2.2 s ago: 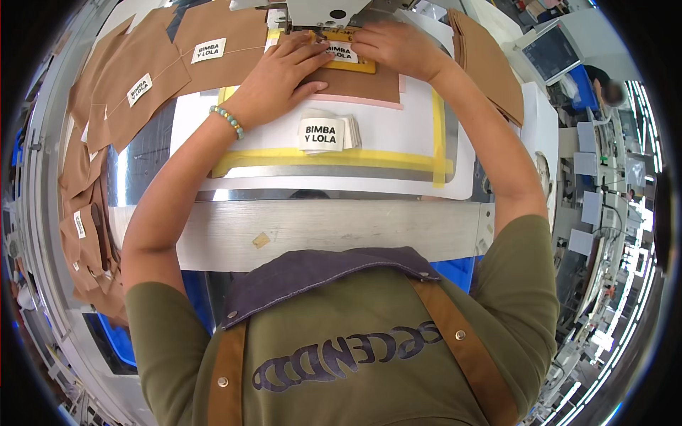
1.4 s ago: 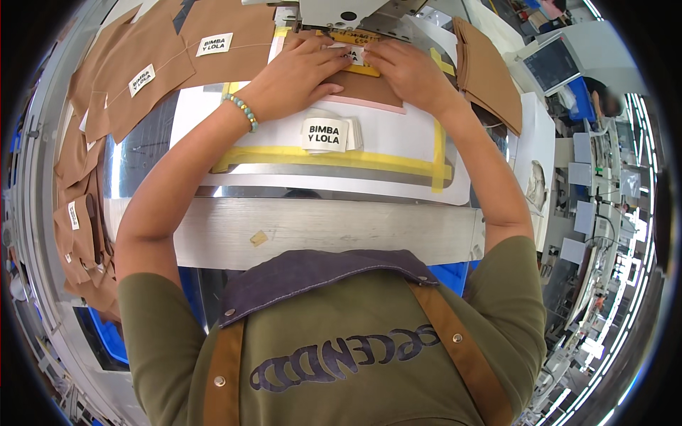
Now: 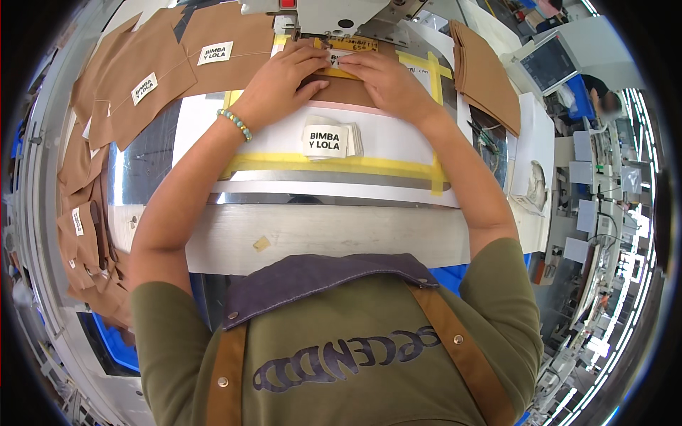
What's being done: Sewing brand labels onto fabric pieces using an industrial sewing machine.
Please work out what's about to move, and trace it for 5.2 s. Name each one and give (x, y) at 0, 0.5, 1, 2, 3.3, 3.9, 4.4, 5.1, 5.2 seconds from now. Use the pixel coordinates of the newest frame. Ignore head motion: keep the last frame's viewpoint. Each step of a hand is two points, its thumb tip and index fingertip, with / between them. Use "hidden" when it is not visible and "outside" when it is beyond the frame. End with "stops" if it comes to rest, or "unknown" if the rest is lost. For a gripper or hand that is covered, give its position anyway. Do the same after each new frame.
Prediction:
brown fabric piece: (344, 83) (340, 83) (334, 82) (343, 70) (316, 76) stops
white brand label: (341, 60) (341, 60) (339, 61) (346, 48) (317, 58) stops
left hand: (322, 83)/(326, 65) (300, 85)/(305, 61) (299, 85)/(308, 61) (285, 86)/(299, 60) (313, 84)/(327, 60) stops
right hand: (362, 77)/(343, 69) (363, 76)/(332, 65) (360, 79)/(333, 67) (406, 50)/(391, 29) (356, 64)/(333, 55) (350, 64)/(330, 55) (357, 68)/(334, 57) (357, 80)/(333, 67) (356, 80)/(333, 67)

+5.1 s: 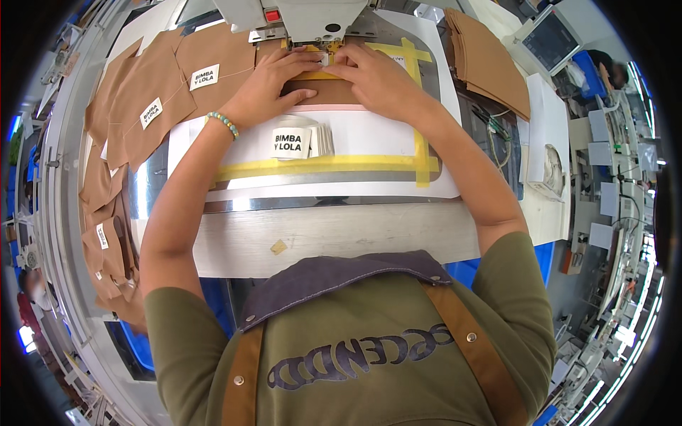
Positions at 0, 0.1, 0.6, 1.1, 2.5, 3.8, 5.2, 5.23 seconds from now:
brown fabric piece: (318, 82) (317, 82) (317, 83) (318, 84) (315, 69) (209, 70) stops
white brand label: (311, 60) (311, 60) (312, 61) (311, 63) (205, 73) stops
brown fabric piece: hidden hidden hidden hidden (485, 59) (483, 57) (394, 68) (392, 68)
brown fabric piece with label: (211, 72) (211, 72) (211, 72) (211, 72) (211, 72) (140, 104) (130, 109) (130, 109)
left hand: (312, 92)/(320, 67) (312, 92)/(319, 67) (304, 93)/(317, 67) (304, 91)/(317, 67) (265, 88)/(273, 54) (166, 107)/(184, 79) (347, 106)/(351, 98) (342, 105)/(346, 98)
right hand: (356, 81)/(330, 71) (355, 81)/(330, 71) (370, 71)/(352, 63) (388, 51)/(375, 45) (362, 85)/(364, 59) (479, 82)/(479, 74) (375, 120)/(366, 108) (373, 121)/(365, 108)

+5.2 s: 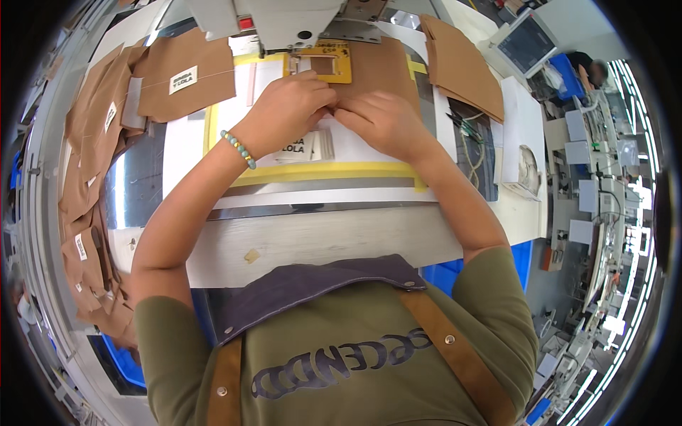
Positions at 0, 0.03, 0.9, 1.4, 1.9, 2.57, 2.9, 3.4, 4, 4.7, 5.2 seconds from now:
brown fabric piece: (368, 75) (365, 74) (365, 81) (309, 86) (314, 89) (306, 87) (306, 90) stops
white brand label: hidden hidden hidden hidden hidden hidden hidden (300, 128) (298, 127) (297, 124) (321, 151)
stack of white brand labels: (306, 146) (306, 146) (306, 146) (306, 146) (306, 146) (306, 146) (306, 146) (306, 146) (308, 155) (309, 159) (302, 149)
left hand: (321, 113)/(325, 105) (316, 112)/(321, 105) (306, 109)/(318, 102) (248, 111)/(259, 98) (255, 131)/(261, 102) (250, 138)/(258, 112) (248, 138)/(257, 114) (271, 146)/(275, 118) (291, 177)/(296, 145) (294, 179)/(300, 148) (301, 167)/(291, 108)
right hand: (349, 127)/(340, 115) (347, 127)/(339, 115) (414, 114)/(406, 105) (368, 110)/(361, 90) (372, 130)/(370, 98) (373, 132)/(362, 108) (374, 132)/(362, 108) (335, 122)/(329, 109) (307, 128)/(300, 110) (310, 123)/(301, 118) (314, 133)/(296, 120)

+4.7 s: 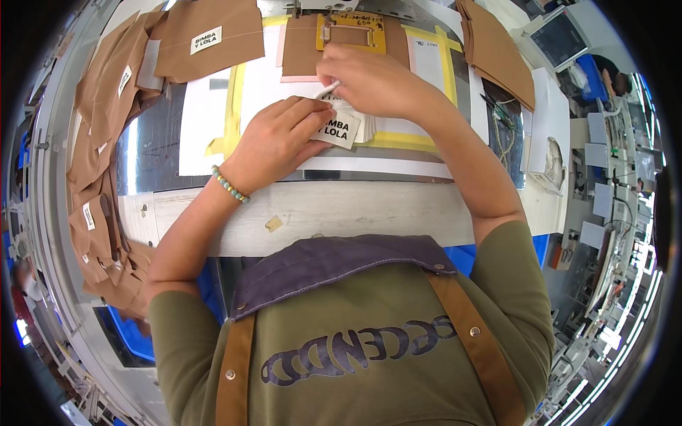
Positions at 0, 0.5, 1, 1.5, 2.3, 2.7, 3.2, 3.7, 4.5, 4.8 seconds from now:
white brand label: (329, 89) (356, 117) (353, 116) (353, 107) (343, 62) (355, 55) (351, 31) stops
stack of white brand labels: (341, 126) (334, 114) (339, 112) (338, 109) (349, 102) stops
left hand: (322, 145)/(332, 113) (331, 134)/(325, 71) (328, 130)/(328, 75) (329, 131)/(327, 78) (318, 61)/(324, 48) (306, 59)/(316, 53) (320, 70)/(334, 42) (327, 71)/(333, 39) (319, 64)/(329, 38) (307, 60)/(313, 34)
right hand: (342, 90)/(332, 84) (349, 99)/(330, 83) (371, 133)/(349, 93) (351, 125)/(342, 69) (372, 89)/(366, 72) (376, 67)/(371, 63) (372, 52)/(365, 46) (383, 61)/(370, 48) (371, 52)/(350, 41) (370, 51)/(338, 41)

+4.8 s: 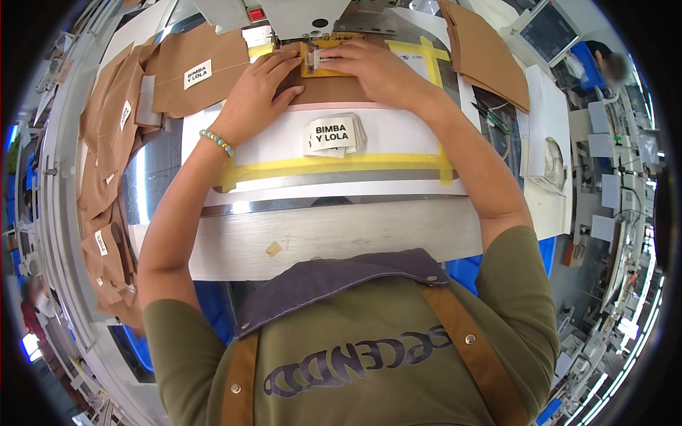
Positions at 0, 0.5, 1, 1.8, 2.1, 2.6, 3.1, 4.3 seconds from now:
brown fabric piece: (331, 82) (332, 83) (325, 72) (334, 66) (324, 73) (311, 81) (310, 82) (305, 67)
white brand label: (330, 60) (324, 62) (315, 55) (328, 43) (328, 43) (297, 58) (294, 59) (206, 78)
left hand: (295, 85)/(299, 59) (405, 293)/(470, 251) outside (274, 112)/(290, 91) (280, 89)/(288, 63) (300, 89)/(305, 68) (303, 89)/(310, 67) (253, 85)/(257, 55)
right hand: (358, 69)/(325, 63) (362, 68)/(330, 63) (359, 63)/(334, 57) (412, 45)/(397, 32) (419, 41)/(407, 34) (412, 46)/(400, 37) (411, 48)/(399, 40) (370, 83)/(359, 59)

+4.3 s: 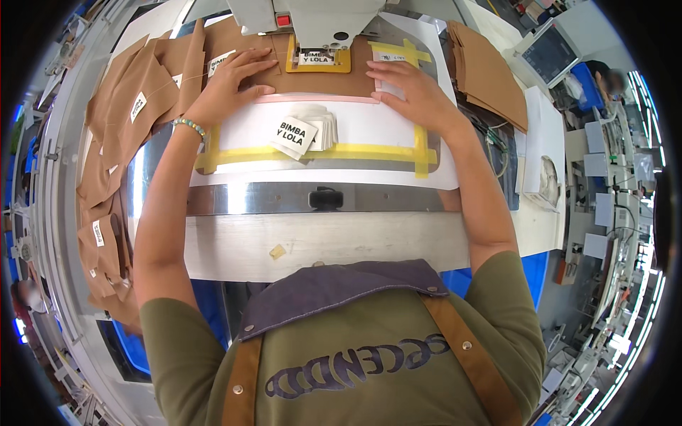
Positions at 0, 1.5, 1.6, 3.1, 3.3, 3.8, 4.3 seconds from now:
brown fabric piece: (319, 77) (233, 75) stops
brown fabric piece: (488, 75) (489, 74) (490, 73) (503, 53) (491, 61) (420, 76) (374, 90)
right hand: (379, 97)/(370, 74) (472, 94)/(477, 81) (472, 94)/(477, 82) (530, 62)/(528, 56) (492, 67)/(490, 60) (387, 110)/(380, 102) (415, 115)/(399, 102)

